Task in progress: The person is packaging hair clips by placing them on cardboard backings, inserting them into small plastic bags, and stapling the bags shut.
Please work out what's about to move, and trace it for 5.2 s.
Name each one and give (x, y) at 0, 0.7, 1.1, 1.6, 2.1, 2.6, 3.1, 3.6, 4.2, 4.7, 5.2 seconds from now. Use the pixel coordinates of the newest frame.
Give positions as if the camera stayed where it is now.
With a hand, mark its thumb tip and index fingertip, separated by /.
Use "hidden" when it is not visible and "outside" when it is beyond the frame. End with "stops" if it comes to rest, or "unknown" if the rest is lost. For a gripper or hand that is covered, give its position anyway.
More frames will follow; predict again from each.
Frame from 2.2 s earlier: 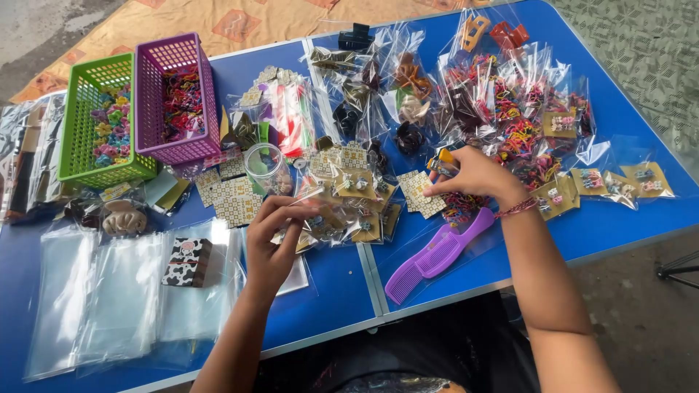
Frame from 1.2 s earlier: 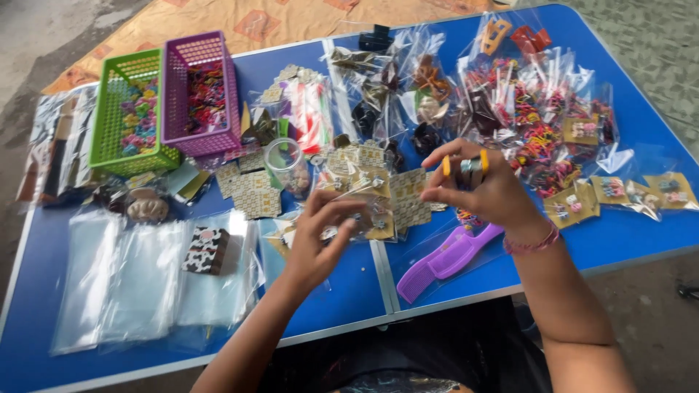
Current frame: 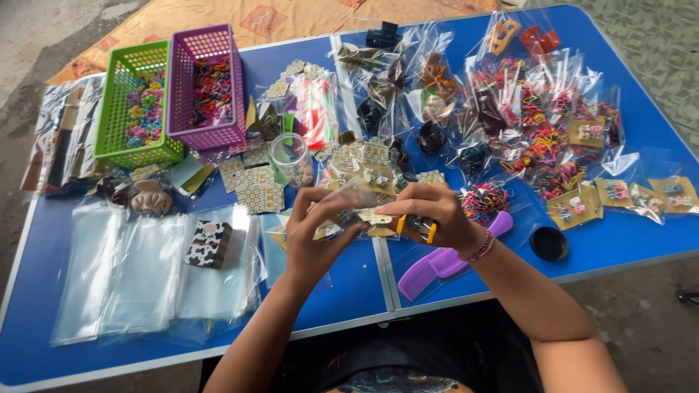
small yellow and black stapler: (416, 228) (406, 212) (417, 199) (420, 205) (407, 217) (441, 181) (409, 198) (409, 195) stops
small clear bag with carded hair clips: (345, 204) (351, 211) (348, 201) (360, 198) (353, 208) (364, 219) (355, 220) (367, 228) (373, 235) stops
patterned cardboard label: (377, 218) (378, 206) (377, 191) (374, 204) (375, 215) (404, 175) (384, 206) stops
left hand: (363, 219)/(356, 201) (368, 224)/(368, 215) (363, 213)/(365, 198) (360, 218)/(357, 211) (355, 209)/(355, 205) (363, 215)/(370, 209) (367, 221)/(355, 198) (372, 224)/(359, 202) (368, 223)/(366, 205) stops
right hand: (385, 222)/(379, 211) (374, 226)/(384, 207) (387, 204)/(390, 196) (384, 213)/(388, 188) (371, 237)/(373, 189) (401, 190)/(411, 144) (387, 224)/(375, 178) (389, 219)/(380, 187) (391, 218)/(383, 192) stops

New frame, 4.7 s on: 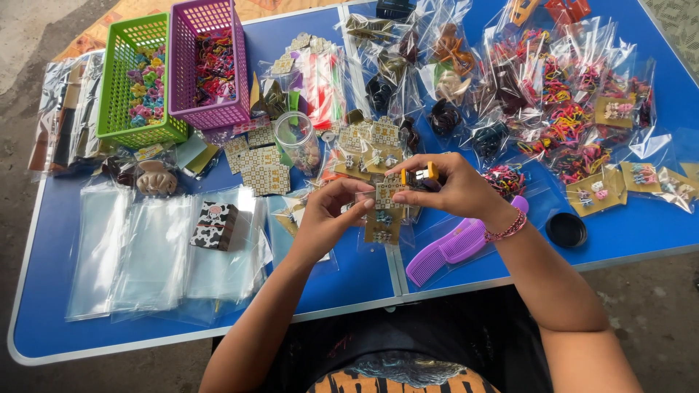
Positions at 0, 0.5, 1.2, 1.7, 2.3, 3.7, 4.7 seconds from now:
small yellow and black stapler: (418, 175) (421, 176) (431, 167) (422, 171) stops

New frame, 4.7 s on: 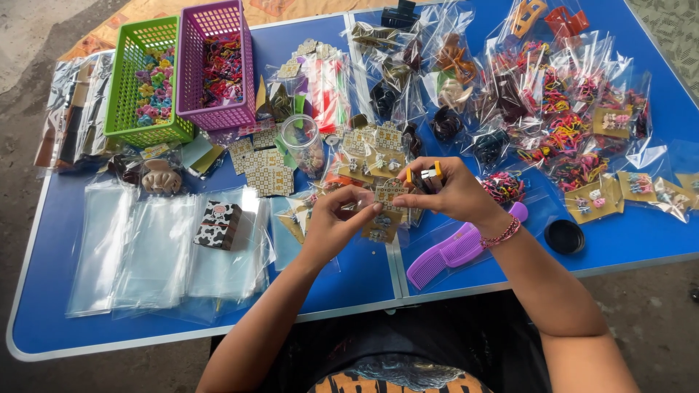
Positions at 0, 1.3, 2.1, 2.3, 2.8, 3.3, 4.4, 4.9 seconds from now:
small yellow and black stapler: (425, 175) (417, 226) (414, 224) (414, 224) (415, 224) (415, 224) (413, 219) (465, 160)
small clear bag with carded hair clips: (380, 224) (384, 239) (388, 242) (389, 242) (391, 243) (391, 244) (390, 227) (381, 214)
patterned cardboard label: (389, 196) (396, 216) (398, 216) (398, 215) (399, 216) (400, 216) (394, 212) (381, 193)
left hand: (385, 206)/(380, 201) (394, 222)/(387, 220) (401, 225)/(392, 220) (400, 225)/(393, 219) (403, 227)/(395, 220) (404, 228)/(396, 219) (410, 234)/(392, 225) (390, 217)/(381, 207)
right hand: (397, 202)/(396, 183) (406, 182)/(423, 212) (404, 177)/(420, 211) (403, 177)/(422, 209) (401, 180)/(422, 211) (398, 181)/(419, 209) (398, 180)/(416, 205) (503, 101)/(446, 160)

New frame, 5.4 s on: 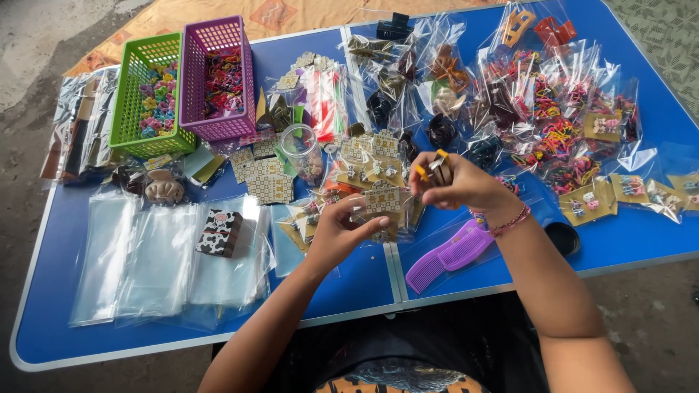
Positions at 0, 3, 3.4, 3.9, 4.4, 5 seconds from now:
small yellow and black stapler: (434, 169) (477, 154) (480, 153) (472, 157) (467, 158) (454, 164)
small clear bag with carded hair clips: (381, 221) (358, 155) stops
patterned cardboard label: (382, 201) (368, 131) stops
left hand: (387, 222)/(381, 211) outside/(434, 386) (250, 162)/(254, 167) (244, 160)/(237, 155) (253, 162)/(238, 159) (253, 165)/(234, 155)
right hand: (418, 202)/(410, 186) (441, 136)/(463, 141) (448, 138)/(467, 140) (438, 142)/(459, 145) (436, 142)/(455, 150) (425, 154)/(443, 157)

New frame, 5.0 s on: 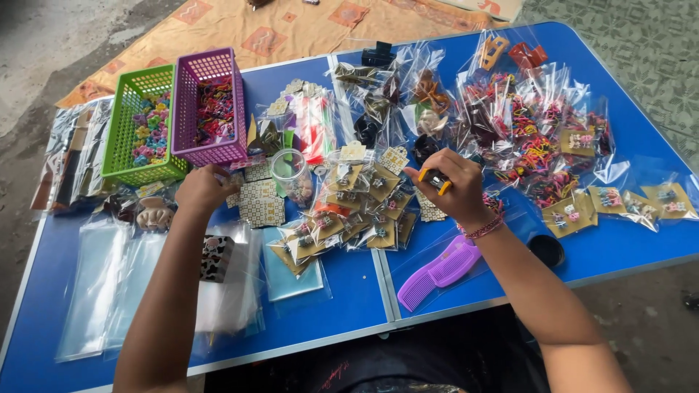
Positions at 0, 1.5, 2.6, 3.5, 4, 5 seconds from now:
left hand: (243, 187)/(223, 178) (242, 197)/(226, 181) (240, 196)/(229, 173) (241, 190)/(226, 176) (223, 180)/(225, 173) (241, 189)/(232, 177)

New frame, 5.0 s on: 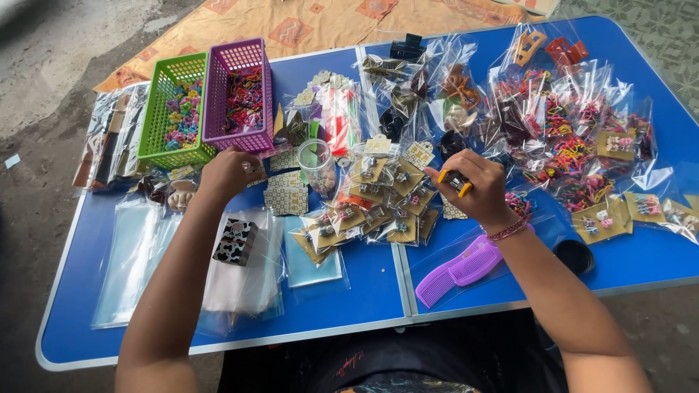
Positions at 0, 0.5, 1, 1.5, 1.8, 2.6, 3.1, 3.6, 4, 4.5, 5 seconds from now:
small yellow and black stapler: (454, 182) (455, 182) (480, 171) (489, 167) (489, 165) (488, 166) (487, 168) (500, 164) (534, 153) (515, 157) (519, 156)
left hand: (264, 177)/(256, 166) (261, 167)/(258, 155) (266, 179)/(253, 163) (267, 177)/(254, 164) (267, 175)/(254, 165) (246, 176)/(250, 162) (241, 169)/(246, 168) (260, 170)/(242, 171) (251, 170)/(239, 173) (264, 177)/(245, 176) (253, 178)/(247, 186)
right hand: (426, 174)/(442, 174) (426, 175)/(442, 175) (448, 157)/(464, 162) (455, 150)/(475, 157) (455, 148)/(475, 155) (455, 150)/(474, 157) (453, 152)/(474, 159) (467, 144)/(486, 154) (504, 126)/(515, 139) (483, 133)/(498, 144) (487, 131)/(503, 145)

